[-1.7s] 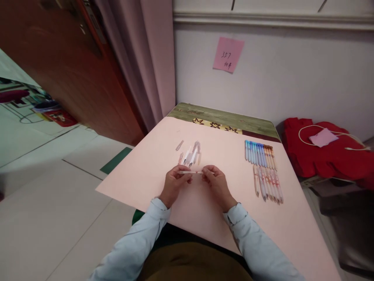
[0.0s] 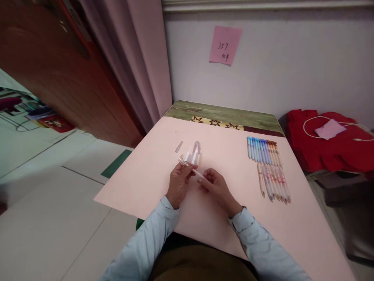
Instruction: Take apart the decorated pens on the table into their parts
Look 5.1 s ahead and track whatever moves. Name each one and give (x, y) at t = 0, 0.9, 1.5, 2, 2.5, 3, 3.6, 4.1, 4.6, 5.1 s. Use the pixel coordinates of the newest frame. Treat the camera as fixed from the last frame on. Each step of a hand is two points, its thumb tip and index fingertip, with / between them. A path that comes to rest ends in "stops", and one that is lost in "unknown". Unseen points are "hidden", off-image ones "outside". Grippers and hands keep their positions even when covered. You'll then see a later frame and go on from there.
pale pink decorated pen: (192, 169) (190, 167) (191, 168) (191, 168) (191, 169) (191, 171) (189, 173) (188, 173) (229, 169) (255, 172)
left hand: (192, 166)/(190, 166) (191, 166)/(189, 165) (191, 166)/(188, 166) (191, 166)/(189, 166) (193, 168)/(192, 168) (195, 168)/(190, 162) (176, 164)/(183, 165) (175, 163)/(180, 165) (183, 164)/(187, 165) (179, 164)/(183, 165)
right hand: (199, 178)/(204, 178) (205, 173)/(203, 175) (204, 173)/(203, 176) (203, 174)/(204, 182) (200, 178)/(203, 183) (200, 178)/(198, 182) (199, 180)/(199, 186) (198, 182)/(198, 182) (235, 180)/(234, 179) (248, 184)/(248, 189)

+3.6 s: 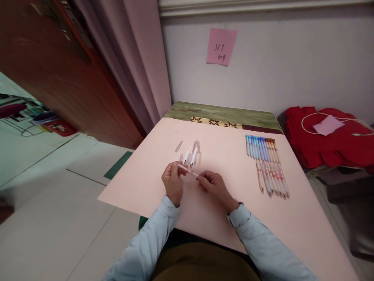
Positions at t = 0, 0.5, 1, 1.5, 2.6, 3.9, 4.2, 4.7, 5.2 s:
pale pink decorated pen: (188, 171) (187, 171) (226, 166) (252, 168) (255, 173) stops
pink upper pen barrel: (181, 158) (181, 158) (181, 158) (181, 158) (180, 160) (187, 162) (181, 158) (158, 159) (157, 155)
left hand: (176, 162)/(182, 163) (175, 162)/(180, 164) (182, 162)/(186, 163) (178, 163)/(182, 164) (181, 165)/(178, 167) (183, 167)/(182, 165) (184, 167)/(186, 165) (163, 160)/(165, 160) (163, 160)/(164, 155)
right hand: (197, 177)/(199, 183) (198, 179)/(197, 179) (233, 177)/(233, 176) (246, 180)/(246, 185) (200, 160)/(202, 160) (192, 164)/(191, 164) (193, 165)/(193, 162) (194, 165)/(192, 167) (192, 161)/(190, 162)

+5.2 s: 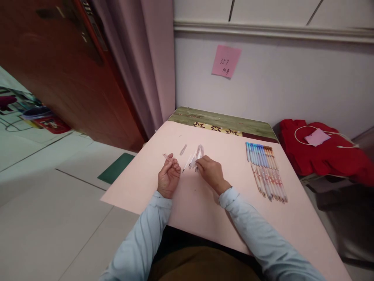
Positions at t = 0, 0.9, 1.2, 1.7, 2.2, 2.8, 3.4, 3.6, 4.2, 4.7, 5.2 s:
pink upper pen barrel: (167, 157) (165, 162) (171, 160) (178, 143) (181, 131) (181, 130) (201, 133) (204, 134) (202, 133) (188, 152) (209, 160)
white pen refill: (189, 161) (218, 149) (223, 161) (224, 162) (224, 158) (217, 158) (208, 163) (218, 144) (219, 141) (230, 160) (226, 156)
left hand: (172, 162)/(173, 157) (172, 165)/(172, 161) (180, 165)/(178, 163) (181, 143)/(178, 145) (183, 135)/(181, 133) (182, 134)/(181, 134) (202, 137)/(200, 138) (205, 138)/(203, 139) (203, 138)/(202, 138) (195, 152)/(194, 156) (210, 161)/(208, 163)
right hand: (199, 164)/(196, 165) (230, 148)/(229, 148) (233, 159)/(234, 160) (231, 157)/(230, 159) (229, 153)/(228, 156) (218, 160)/(214, 162) (204, 164)/(204, 165) (214, 144)/(215, 148) (215, 139)/(214, 144) (236, 153)/(227, 159) (229, 155)/(228, 155)

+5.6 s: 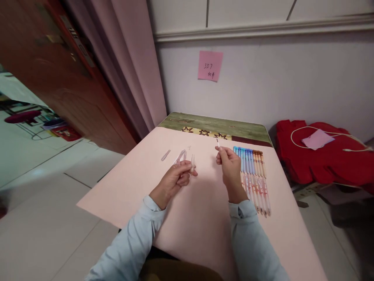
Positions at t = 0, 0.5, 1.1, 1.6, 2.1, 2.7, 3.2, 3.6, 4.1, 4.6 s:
pink upper pen barrel: hidden hidden hidden hidden (177, 160) (162, 156) stops
white pen refill: (219, 147) (221, 143) (216, 149) (198, 156) (200, 154) (182, 171) (179, 166) (182, 160) (180, 159) (179, 159)
translucent lower pen barrel: (193, 162) (197, 162) (201, 163) (195, 166) (198, 165) (187, 175) (186, 171) (190, 163) (190, 161) (185, 160)
left hand: (192, 165)/(192, 169) (195, 165)/(199, 167) (197, 168)/(199, 171) (196, 166)/(198, 169) (180, 158)/(182, 160) (167, 156)/(169, 153) (170, 155)/(172, 154) (173, 153)/(172, 150) (174, 155)/(172, 154) (175, 155)/(173, 154)
right hand: (220, 148)/(217, 149) (224, 140)/(219, 139) (220, 141)/(213, 148) (204, 148)/(194, 157) (195, 158)/(198, 162) (186, 179)/(188, 182) (186, 175)/(187, 177) (186, 166)/(191, 163) (187, 163)/(191, 162) (187, 159)/(190, 166)

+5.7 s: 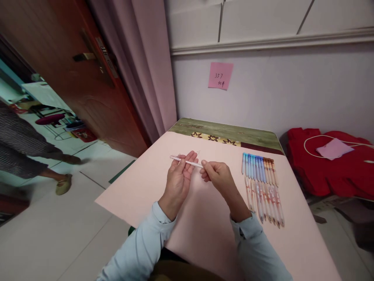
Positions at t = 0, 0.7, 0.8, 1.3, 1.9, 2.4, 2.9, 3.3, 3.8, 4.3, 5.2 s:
pink upper pen barrel: (176, 158) (176, 158) (176, 158) (178, 155) (176, 155) (173, 157) (207, 175) (242, 183) stops
white pen refill: (190, 163) (189, 162) (189, 162) (190, 160) (188, 162) (182, 167) (209, 185) (243, 192) (243, 193) stops
translucent lower pen barrel: (198, 165) (199, 166) (197, 165) (199, 163) (196, 165) (188, 173) (210, 193) (244, 197) (245, 202) (246, 207) (246, 207)
translucent pinkish pen barrel: (175, 159) (175, 159) (175, 159) (175, 159) (175, 159) (175, 159) (175, 159) (175, 159) (175, 159) (172, 157) (158, 160)
left hand: (185, 157)/(183, 157) (186, 157)/(183, 157) (186, 157)/(184, 157) (183, 155)/(187, 155) (187, 158)/(189, 159) (181, 161)/(183, 164) (204, 182)/(204, 186) (191, 186)/(191, 188) (169, 179)/(168, 180) (171, 161)/(170, 161) (159, 164)/(161, 168)
right hand: (203, 162)/(201, 174) (196, 169)/(202, 167) (199, 165)/(201, 171) (198, 166)/(201, 166) (200, 165)/(199, 175) (190, 175)/(193, 180) (212, 197)/(213, 202) (246, 200)/(249, 203) (216, 188)/(222, 196) (195, 184)/(199, 189) (181, 158)/(184, 159)

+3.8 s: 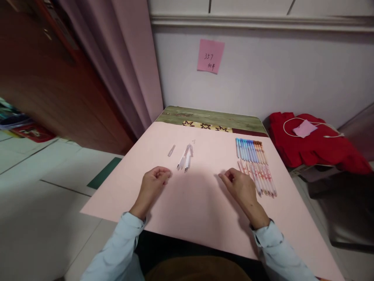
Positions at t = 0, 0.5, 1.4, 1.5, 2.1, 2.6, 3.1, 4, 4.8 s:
translucent pinkish pen barrel: (172, 151) (170, 149) (155, 155) (155, 155) (153, 160) (159, 154) hidden hidden (177, 153)
white pen refill: (183, 158) (183, 158) (175, 158) (173, 158) (175, 139) (240, 191) (231, 185) (215, 168) (209, 174)
left hand: (171, 172)/(170, 173) (168, 154)/(167, 154) (156, 159)/(158, 162) (156, 159)/(158, 162) (159, 162)/(156, 164) (166, 158)/(164, 156) (179, 152)/(181, 155) unknown
right hand: (221, 174)/(227, 180) (198, 173)/(202, 177) (178, 149)/(180, 150) (177, 150)/(179, 152) (185, 144)/(184, 143) (251, 204)/(251, 201) (241, 199)/(240, 199) (223, 178)/(223, 182) (220, 190)/(217, 189)

